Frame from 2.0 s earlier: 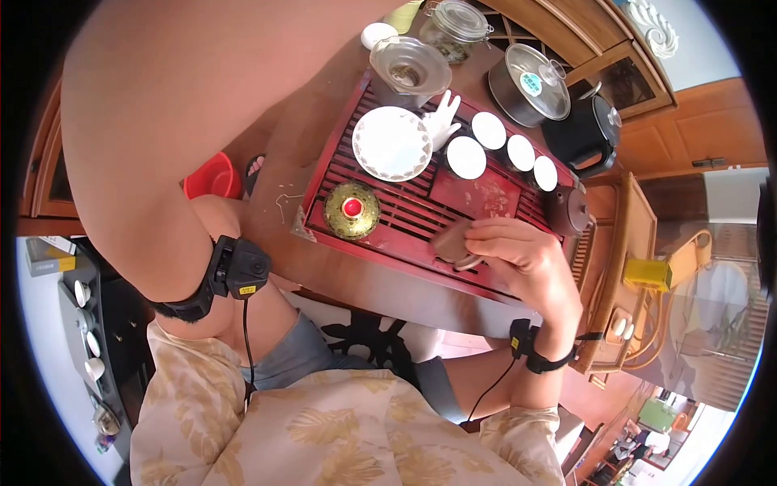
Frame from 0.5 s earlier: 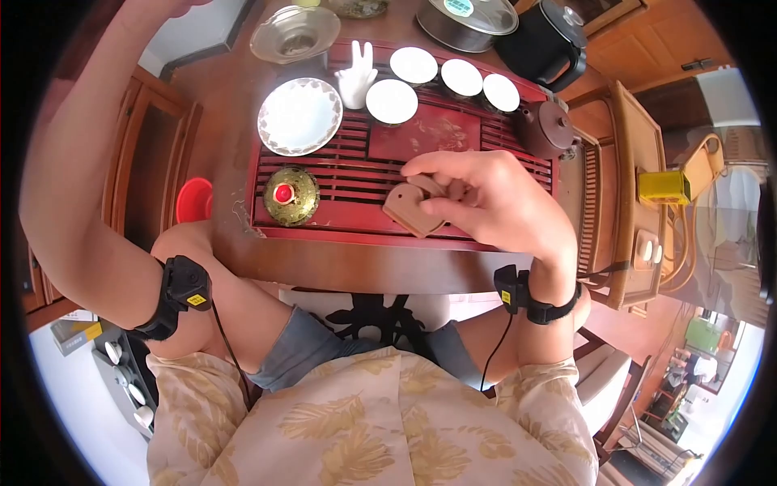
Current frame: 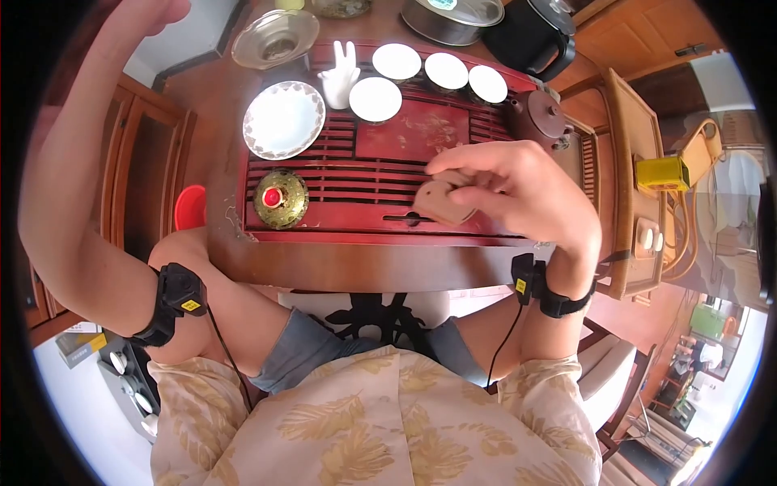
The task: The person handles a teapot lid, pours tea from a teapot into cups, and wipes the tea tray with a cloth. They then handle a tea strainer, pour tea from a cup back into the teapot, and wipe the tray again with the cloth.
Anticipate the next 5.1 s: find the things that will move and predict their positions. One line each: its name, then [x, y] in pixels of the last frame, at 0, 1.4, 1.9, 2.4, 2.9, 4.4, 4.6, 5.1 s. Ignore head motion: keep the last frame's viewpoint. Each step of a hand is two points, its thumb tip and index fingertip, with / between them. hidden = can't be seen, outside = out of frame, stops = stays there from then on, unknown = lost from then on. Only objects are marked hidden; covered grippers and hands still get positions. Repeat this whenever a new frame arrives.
small brown wooden tea tray scraper: [446, 198] [516, 204] [525, 200] [532, 199] [533, 197] [534, 194] [520, 211] [491, 198]
left hand: [108, 80]/[132, 23] [118, 59]/[147, 25] [123, 50]/[157, 8] [143, 41]/[174, 1] [145, 39]/[179, 0] [140, 47]/[176, 4] [122, 94]/[139, 62] [136, 76]/[146, 52]
right hand: [462, 198]/[438, 167] [529, 202]/[512, 178] [536, 193]/[521, 170] [542, 196]/[529, 173] [541, 196]/[529, 174] [541, 191]/[528, 168] [528, 203]/[513, 180] [499, 187]/[482, 167]

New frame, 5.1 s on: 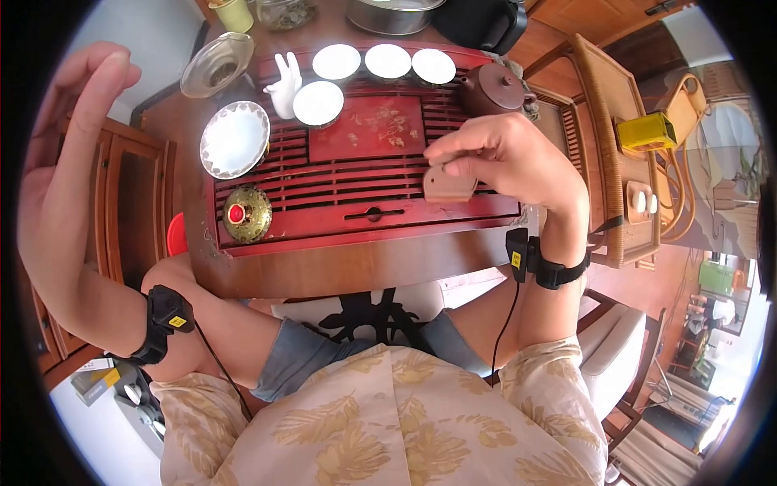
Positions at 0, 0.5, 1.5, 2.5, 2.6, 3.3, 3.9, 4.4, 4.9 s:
small brown wooden tea tray scraper: [449, 181] [427, 179] [410, 179] [373, 182] [366, 179] [333, 190] [317, 205] [341, 200] [374, 172]
left hand: [97, 129]/[104, 104] [102, 106]/[110, 69] [98, 104]/[106, 76] [92, 116]/[112, 73] [87, 118]/[109, 73] [120, 92]/[143, 48] [126, 90]/[148, 49] [124, 100]/[145, 59] [123, 103]/[143, 64]
right hand: [456, 169]/[435, 151] [434, 169]/[415, 151] [420, 169]/[400, 148] [377, 167]/[359, 147] [373, 167]/[355, 147] [340, 173]/[321, 152] [325, 186]/[304, 169] [346, 181]/[329, 164] [380, 156]/[369, 134]

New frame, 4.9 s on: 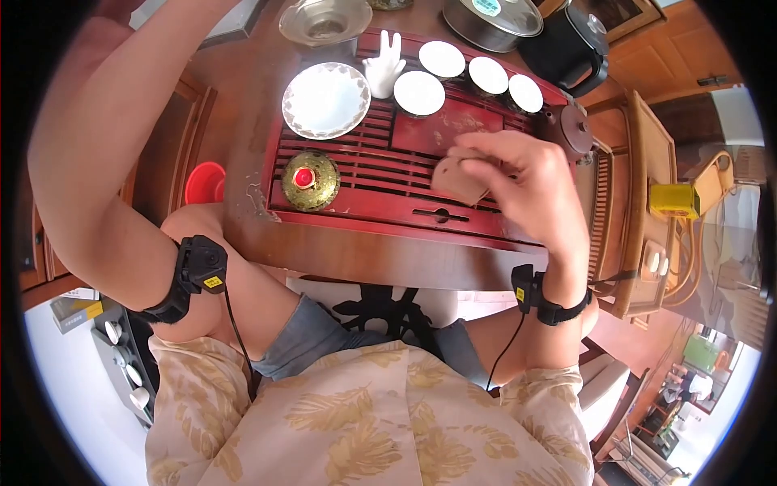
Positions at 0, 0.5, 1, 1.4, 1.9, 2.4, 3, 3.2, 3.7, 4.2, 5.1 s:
small brown wooden tea tray scraper: [460, 176] [480, 173] [460, 188] [462, 182] [512, 159] [527, 150] [494, 147] [489, 145] [494, 140] [490, 141] [506, 147]
left hand: [251, 2]/outside [234, 15]/outside [275, 6]/outside outside [306, 8]/outside [495, 144]/[519, 106] [482, 156]/[487, 134] [481, 153]/[484, 126] [491, 150]/[491, 128] [489, 149]/[485, 130] [503, 149]/[503, 133]
right hand: [470, 163]/[465, 139] [478, 179]/[473, 165] [451, 196]/[448, 187] [455, 190]/[449, 179] [513, 169]/[512, 147] [535, 161]/[530, 137] [588, 147]/[593, 129] [664, 144]/[662, 127] [654, 145]/[647, 129] [649, 143]/[641, 124] [648, 144]/[640, 126]

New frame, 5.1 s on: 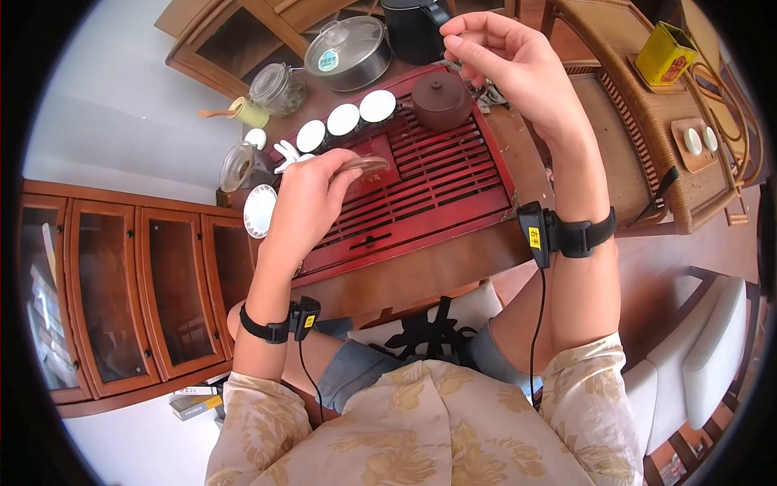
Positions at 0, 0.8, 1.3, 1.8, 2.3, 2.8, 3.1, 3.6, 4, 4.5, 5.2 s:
small brown wooden tea tray scraper: [363, 166] [370, 167] [348, 151] [359, 151] [360, 148] [361, 147] [361, 153] [355, 149] [362, 146] [366, 143] [374, 149]
left hand: [356, 171]/[355, 158] [363, 171]/[364, 154] [350, 159]/[342, 152] [361, 153]/[355, 146] [359, 155]/[349, 150] [359, 152]/[349, 148] [360, 156]/[349, 154] [356, 153]/[344, 151] [363, 152]/[353, 152] [367, 149]/[359, 146] [376, 155]/[372, 150]
right hand: [450, 43]/[443, 36] [446, 47]/[438, 39] [446, 47]/[438, 40] [446, 47]/[439, 41] [444, 50]/[436, 42] [440, 51]/[432, 42] stops

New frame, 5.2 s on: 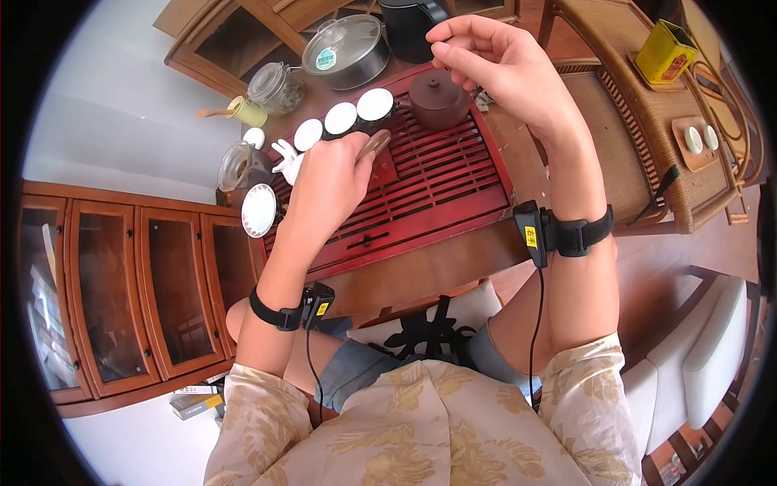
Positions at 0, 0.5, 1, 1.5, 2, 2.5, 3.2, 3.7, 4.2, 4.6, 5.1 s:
small brown wooden tea tray scraper: [371, 147] [370, 153] [368, 156] [368, 158] [373, 165] [375, 172] [373, 169] [372, 166] [375, 169] [375, 169] [371, 164]
left hand: [374, 153]/[370, 148] [371, 159]/[366, 154] [368, 162]/[365, 153] [369, 167]/[365, 157] [369, 173]/[368, 158] [370, 178]/[372, 159] [367, 177]/[370, 159] [366, 176]/[368, 159] [368, 177]/[371, 159] [369, 180]/[370, 161] [363, 173]/[364, 156]

